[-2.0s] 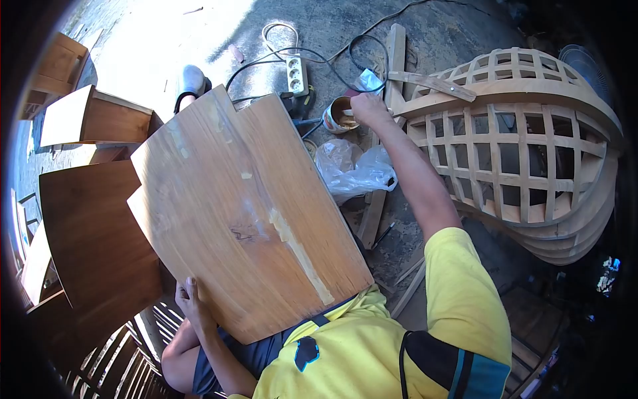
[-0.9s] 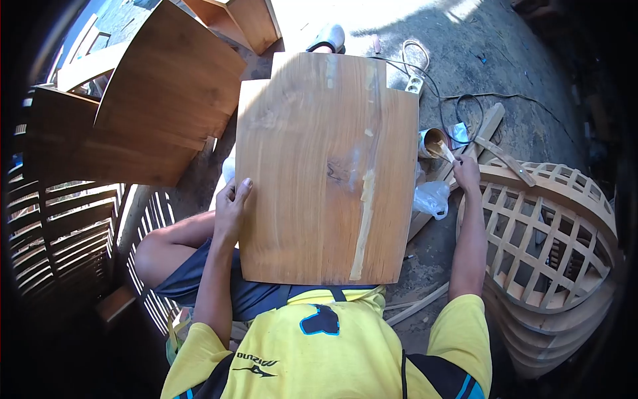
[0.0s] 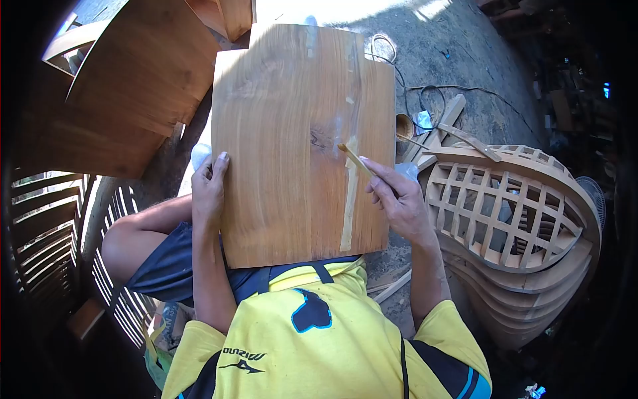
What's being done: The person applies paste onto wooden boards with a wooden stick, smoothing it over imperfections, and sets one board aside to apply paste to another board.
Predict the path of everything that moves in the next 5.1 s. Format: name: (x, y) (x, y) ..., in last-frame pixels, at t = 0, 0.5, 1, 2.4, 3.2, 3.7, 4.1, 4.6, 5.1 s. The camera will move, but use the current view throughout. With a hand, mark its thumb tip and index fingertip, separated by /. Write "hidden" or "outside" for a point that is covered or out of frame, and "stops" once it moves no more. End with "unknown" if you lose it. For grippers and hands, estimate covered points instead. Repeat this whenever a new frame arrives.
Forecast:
notched wooden board: (303, 148) (302, 149) (302, 150) (303, 152) (299, 143) (293, 149) (308, 144) (308, 157) (307, 162)
flat wooden applicator stick: (360, 164) (331, 144) (325, 142) (331, 145) (318, 92) (260, 84) (386, 76) (410, 171) (372, 237)
left hand: (223, 155)/(231, 155) (224, 158)/(231, 158) (226, 160)/(230, 159) (226, 158)/(234, 160) (238, 162)/(235, 153) (236, 162)/(231, 153) (242, 162)/(237, 154) stops
right hand: (374, 182)/(365, 161) (350, 171)/(340, 144) (347, 164)/(335, 141) (355, 164)/(344, 143) (340, 112)/(331, 93) (284, 97)/(277, 81) (398, 89)/(395, 76) (419, 186)/(417, 166) (382, 254)/(380, 235)

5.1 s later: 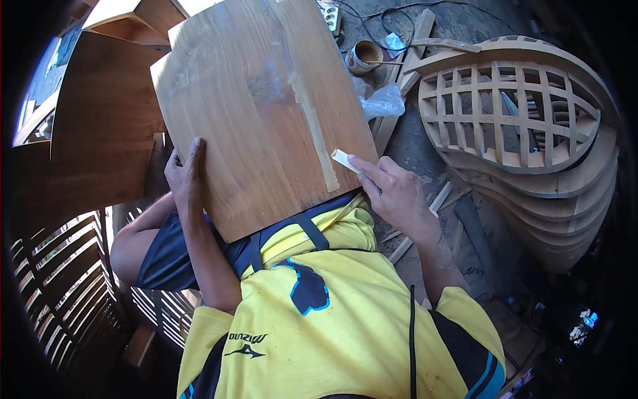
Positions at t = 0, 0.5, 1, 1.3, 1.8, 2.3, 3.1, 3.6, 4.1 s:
notched wooden board: (263, 114) (258, 112) (262, 120) (257, 121) (251, 118) (254, 107) (250, 101) (254, 98) (252, 95)
flat wooden applicator stick: (347, 162) (332, 158) (311, 192) (298, 192) (308, 197) (283, 91) (271, 97) (279, 11) (365, 62)
right hand: (366, 179)/(355, 157) (352, 174)/(344, 157) (334, 204)/(316, 184) (321, 205)/(304, 186) (330, 211)/(317, 192) (304, 105)/(293, 86) (292, 105)/(279, 91) (294, 17)/(291, 9) (345, 61)/(349, 63)

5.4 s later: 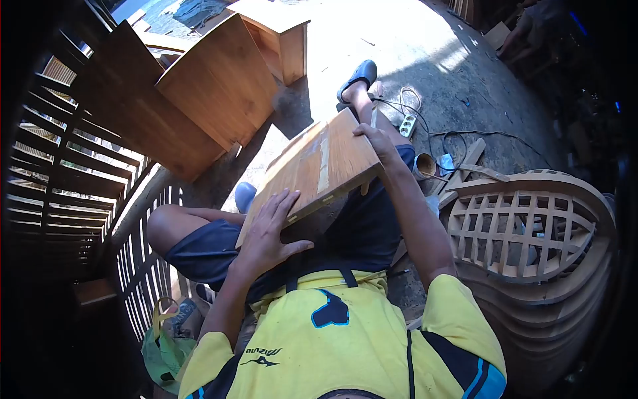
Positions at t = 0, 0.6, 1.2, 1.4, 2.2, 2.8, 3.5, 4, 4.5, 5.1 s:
notched wooden board: (311, 172) (253, 89) (286, 163) (283, 161) (288, 185) (289, 181) (289, 184) (292, 180) (287, 180) (272, 180)
flat wooden applicator stick: (374, 122) (379, 100) (423, 159) (415, 163) (443, 180) (438, 172) (432, 166) (446, 177) (369, 158) (331, 172)
left hand: (310, 245)/(301, 194) (179, 117)/(175, 109) (180, 147)/(189, 147) (175, 134)/(187, 136) (191, 114)/(194, 108) (191, 110)/(194, 109) (194, 105)/(198, 104) (202, 106)/(202, 107) (197, 107)/(197, 105) (188, 104)/(198, 105)
right hand: (355, 129)/(353, 136) (373, 95)/(366, 101) (406, 161)/(400, 161) (400, 160)/(395, 161) (441, 184)/(441, 180) (426, 165)/(425, 166) (437, 171)/(435, 170) (449, 185)/(446, 176) (382, 172)/(375, 151) (346, 182)/(333, 161)

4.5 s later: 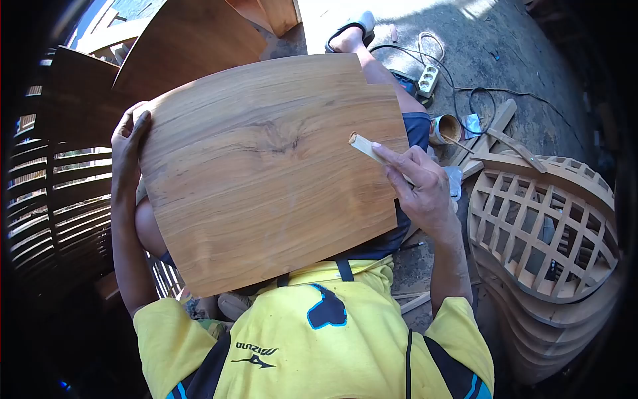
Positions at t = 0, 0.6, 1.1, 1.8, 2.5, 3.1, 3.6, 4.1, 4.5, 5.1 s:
notched wooden board: (273, 170) (250, 179) (233, 183) (247, 180) (278, 173) (277, 166) stops
flat wooden applicator stick: (371, 151) (316, 175) (218, 186) (273, 163) (431, 186) (413, 151) (412, 149) (401, 150) (396, 150) (419, 141)
left hand: (146, 113)/(150, 105) (137, 111)/(151, 105) (126, 115)/(147, 106) (139, 112)/(149, 104) (147, 115)/(153, 106) (138, 114)/(144, 105) stops
right hand: (390, 170)/(379, 142) (337, 188)/(317, 164) (251, 195)/(216, 179) (297, 176)/(274, 155) (438, 203)/(439, 182) (422, 170)/(421, 151) (422, 164)/(420, 149) (411, 167)/(408, 148) (404, 171)/(400, 153) (431, 154)/(425, 140)

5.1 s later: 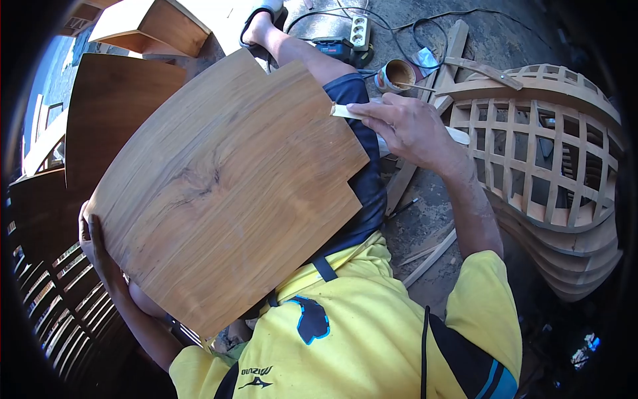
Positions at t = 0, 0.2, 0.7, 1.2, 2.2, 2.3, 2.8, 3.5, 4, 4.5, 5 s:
notched wooden board: (226, 192) (226, 189) (226, 190) (225, 191) (219, 188) (219, 190) (218, 187) (220, 186) (220, 185) (219, 191) (214, 200)
flat wooden applicator stick: (348, 112) (326, 131) (345, 146) (362, 166) (316, 80) (314, 82) (304, 83) (319, 74) (325, 69) (304, 87) (255, 141)
right hand: (367, 120)/(355, 107) (348, 139)/(336, 126) (363, 158)/(351, 141) (381, 175)/(371, 162) (334, 90)/(326, 74) (332, 94)/(324, 80) (325, 97)/(316, 81) (339, 77)/(325, 67) (344, 75)/(336, 66) (326, 94)/(314, 81) (283, 147)/(260, 127)

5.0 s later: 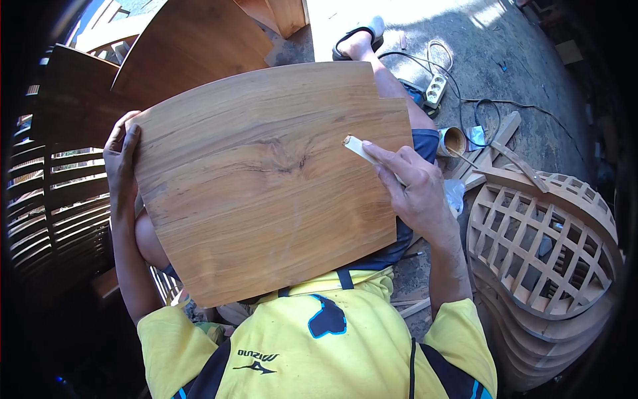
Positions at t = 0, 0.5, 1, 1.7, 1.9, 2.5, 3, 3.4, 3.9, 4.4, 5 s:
notched wooden board: (271, 180) (268, 181) (269, 182) (274, 180) (265, 182) (247, 195) (247, 193) (243, 202) (264, 194) (281, 183) (278, 182)
flat wooden applicator stick: (362, 151) (308, 171) (325, 157) (390, 94) (390, 101) (273, 157) (227, 168) (219, 182) (325, 242) (433, 236) (421, 206)
right hand: (382, 167)/(373, 142) (332, 186)/(315, 166) (348, 172)/(334, 148) (400, 107)/(395, 89) (405, 114)/(400, 95) (294, 171)/(276, 146) (249, 177)/(232, 159) (239, 189)/(223, 174) (348, 250)/(326, 232) (437, 251)/(440, 232) (431, 213)/(425, 201)

